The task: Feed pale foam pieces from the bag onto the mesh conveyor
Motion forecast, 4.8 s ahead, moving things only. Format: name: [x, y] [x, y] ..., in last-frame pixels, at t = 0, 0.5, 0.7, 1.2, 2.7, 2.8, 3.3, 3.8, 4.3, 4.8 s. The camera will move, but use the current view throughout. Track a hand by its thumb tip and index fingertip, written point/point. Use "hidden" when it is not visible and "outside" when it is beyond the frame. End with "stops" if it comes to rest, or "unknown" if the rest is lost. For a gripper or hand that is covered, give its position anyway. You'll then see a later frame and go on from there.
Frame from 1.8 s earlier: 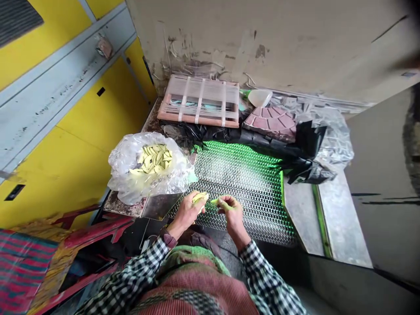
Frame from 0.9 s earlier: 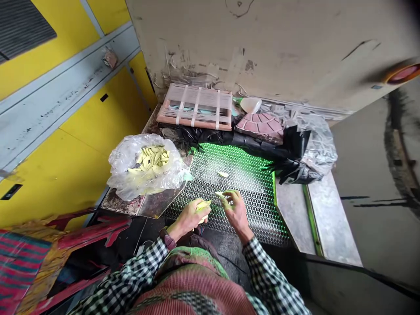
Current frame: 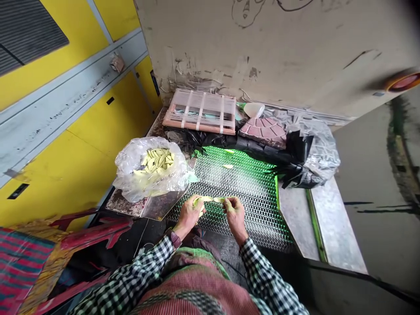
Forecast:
bunch of pale foam pieces: [202, 201] [205, 208] [203, 207] [210, 213] [203, 212] [202, 212] [204, 213] [203, 208] stops
pale foam piece: [219, 199] [216, 208] [226, 194] [226, 194] hidden hidden hidden hidden hidden hidden
pale foam piece: hidden hidden [229, 203] [226, 192] hidden hidden hidden hidden hidden hidden
pale foam piece: hidden hidden hidden hidden hidden hidden [214, 207] [224, 187] stops
pale foam piece: hidden hidden hidden hidden hidden hidden hidden hidden [225, 198] [227, 180]
left hand: [205, 199]/[205, 201] [213, 206]/[212, 209] [211, 205]/[210, 209] [216, 217]/[216, 210] [206, 200]/[205, 203] [207, 200]/[206, 204] [210, 203]/[207, 207] [209, 199]/[208, 202] [211, 201]/[210, 203] [213, 204]/[213, 205]
right hand: [225, 198]/[224, 203] [221, 209]/[219, 208] [228, 205]/[225, 208] [215, 209]/[215, 212] [215, 210]/[212, 206] [210, 210]/[207, 207] [220, 202]/[221, 205] [208, 212]/[208, 212] [226, 198]/[229, 201] [229, 197]/[227, 200]

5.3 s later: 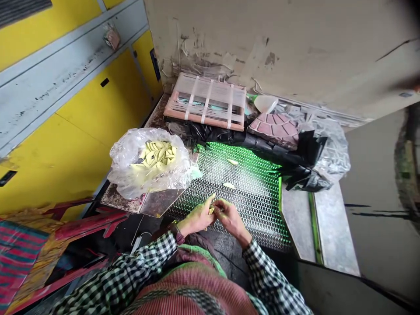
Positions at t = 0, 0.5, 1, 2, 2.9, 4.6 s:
bunch of pale foam pieces: [211, 206] [212, 207] [209, 208] hidden [206, 217] hidden
pale foam piece: hidden hidden [220, 204] [225, 181] [231, 153] hidden
left hand: [216, 214]/[218, 196] [219, 213]/[218, 200] [216, 209]/[216, 206] [211, 212]/[213, 211] [216, 199]/[219, 207] unknown
right hand: [214, 206]/[212, 210] [218, 205]/[217, 208] [230, 206]/[228, 206] [232, 180]/[231, 180] [214, 211]/[213, 214] [211, 212]/[207, 211]

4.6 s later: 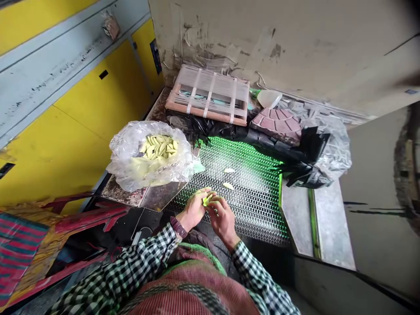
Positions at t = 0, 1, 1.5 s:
pale foam piece: hidden [215, 197] [225, 186]
right hand: [211, 207]/[207, 205] [213, 204]/[213, 204] [236, 173]/[234, 170]

